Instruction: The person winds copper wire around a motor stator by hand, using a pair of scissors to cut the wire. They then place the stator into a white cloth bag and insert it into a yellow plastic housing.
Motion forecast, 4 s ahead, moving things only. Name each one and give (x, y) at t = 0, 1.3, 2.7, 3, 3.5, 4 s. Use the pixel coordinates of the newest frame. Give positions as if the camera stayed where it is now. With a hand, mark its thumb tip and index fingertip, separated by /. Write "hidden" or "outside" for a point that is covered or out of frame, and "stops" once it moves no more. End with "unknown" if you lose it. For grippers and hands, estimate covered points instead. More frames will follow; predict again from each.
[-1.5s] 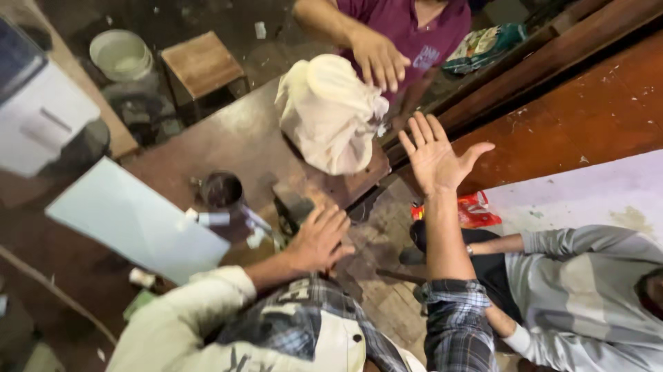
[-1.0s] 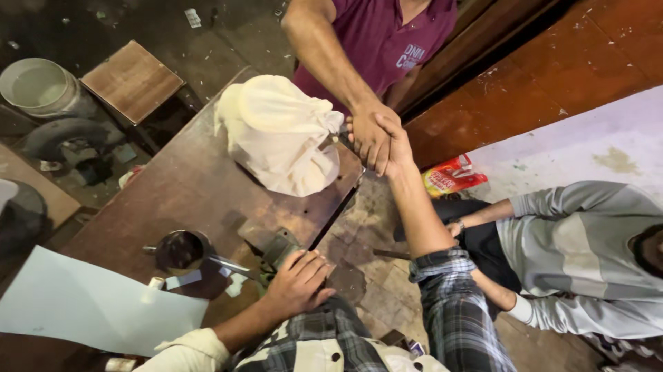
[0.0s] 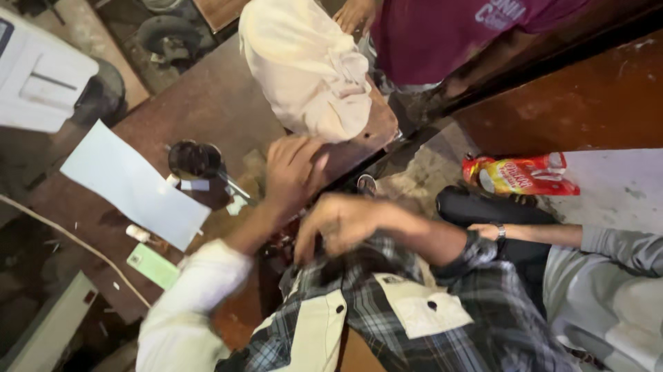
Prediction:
white cloth bag: (308, 67) (315, 73) (310, 72) (310, 77) (306, 65) (312, 80)
left hand: (321, 159)/(317, 143) (297, 84)/(291, 68) (282, 111)/(272, 103) (338, 130)/(320, 110) (339, 120)/(331, 119) (265, 98)/(271, 102)
right hand: (340, 248)/(309, 250) (355, 53)/(347, 44) (393, 27)/outside (343, 91)/(329, 71) (343, 117)/(344, 105) (334, 118)/(326, 111)

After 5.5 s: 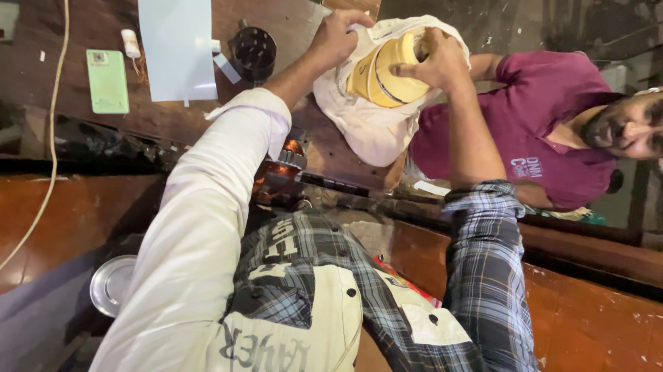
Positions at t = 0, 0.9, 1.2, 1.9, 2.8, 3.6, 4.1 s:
white cloth bag: (373, 122) (374, 120) (379, 125) (366, 130) (362, 132) (365, 133) (373, 128)
yellow plastic mixer housing: (388, 72) (402, 75) stops
left hand: (350, 32)/(367, 22) (345, 51)/(345, 34) (359, 80)/(353, 72) (324, 179)/(327, 165) (334, 204)/(336, 190) (319, 203)/(320, 187) (307, 191)/(308, 175)
right hand: (394, 72)/(427, 41) (472, 48)/(452, 50) (431, 95)/(428, 92) (420, 125)/(423, 112) (406, 146)/(411, 136) (410, 142)/(413, 134) (422, 108)/(450, 99)

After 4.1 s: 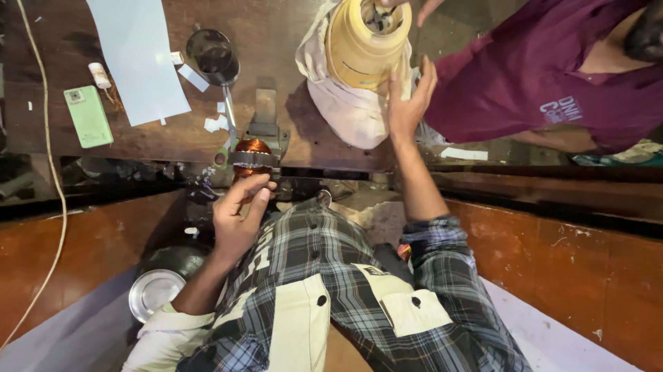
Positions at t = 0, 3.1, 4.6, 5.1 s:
white cloth bag: (347, 109) (305, 117) (330, 93) (330, 93)
yellow plastic mixer housing: (366, 43) (377, 43) (369, 46) (403, 26)
left hand: (266, 193)/(266, 176) (327, 38)/(331, 53) outside/(368, 7) outside
right hand: (395, 75)/(427, 58) (374, 21)/outside (398, 39)/(398, 39) (386, 63)/(417, 37)

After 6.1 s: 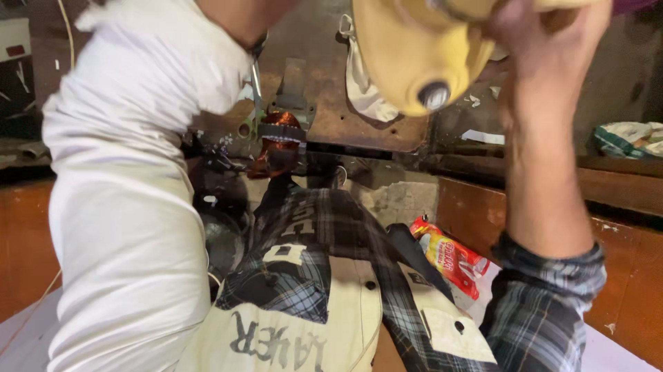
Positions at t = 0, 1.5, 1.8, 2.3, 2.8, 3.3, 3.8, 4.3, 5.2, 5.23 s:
yellow plastic mixer housing: (430, 46) (380, 71) (379, 67) (378, 66) (380, 68) (386, 68) (375, 45) stops
cream power cord: hidden (367, 82) (362, 71) (373, 72) (429, 43) (424, 64) (403, 77) (417, 53) stops
left hand: outside (343, 54)/(341, 51) (340, 22)/(338, 23) outside/(346, 1) (346, 17)/(346, 16) (389, 24)/(344, 26) outside outside outside outside
right hand: (498, 13)/outside (428, 56)/(424, 43) (431, 17)/(422, 18) (427, 21)/(421, 12) (443, 0)/outside outside (426, 62)/(427, 49) (436, 17)/(440, 9) outside outside

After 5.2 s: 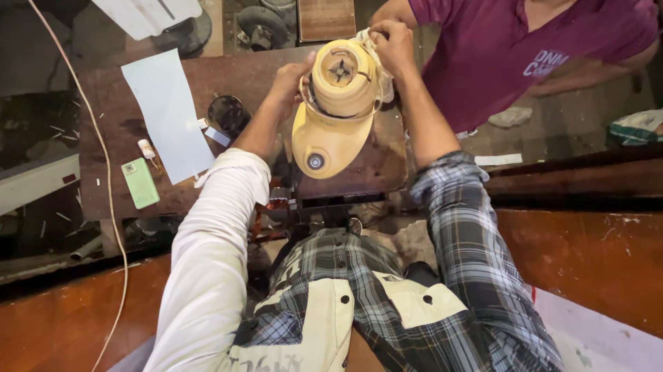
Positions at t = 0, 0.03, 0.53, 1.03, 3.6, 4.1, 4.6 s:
yellow plastic mixer housing: (335, 109) (334, 109) (338, 111) (338, 109) (339, 102) (340, 105) (348, 106)
cream power cord: (371, 109) (370, 109) (377, 109) (415, 142) hidden (487, 151) (397, 207)
left hand: (312, 54)/(310, 73) (313, 56)/(308, 74) (300, 84)/(305, 85) (407, 171)/(407, 172) (340, 133)/(306, 95) (367, 117)/(309, 77) (338, 122)/(336, 63)
right hand: (375, 32)/(374, 29) (373, 30)/(372, 26) (310, 30)/(316, 29) (405, 108)/(409, 116) unknown

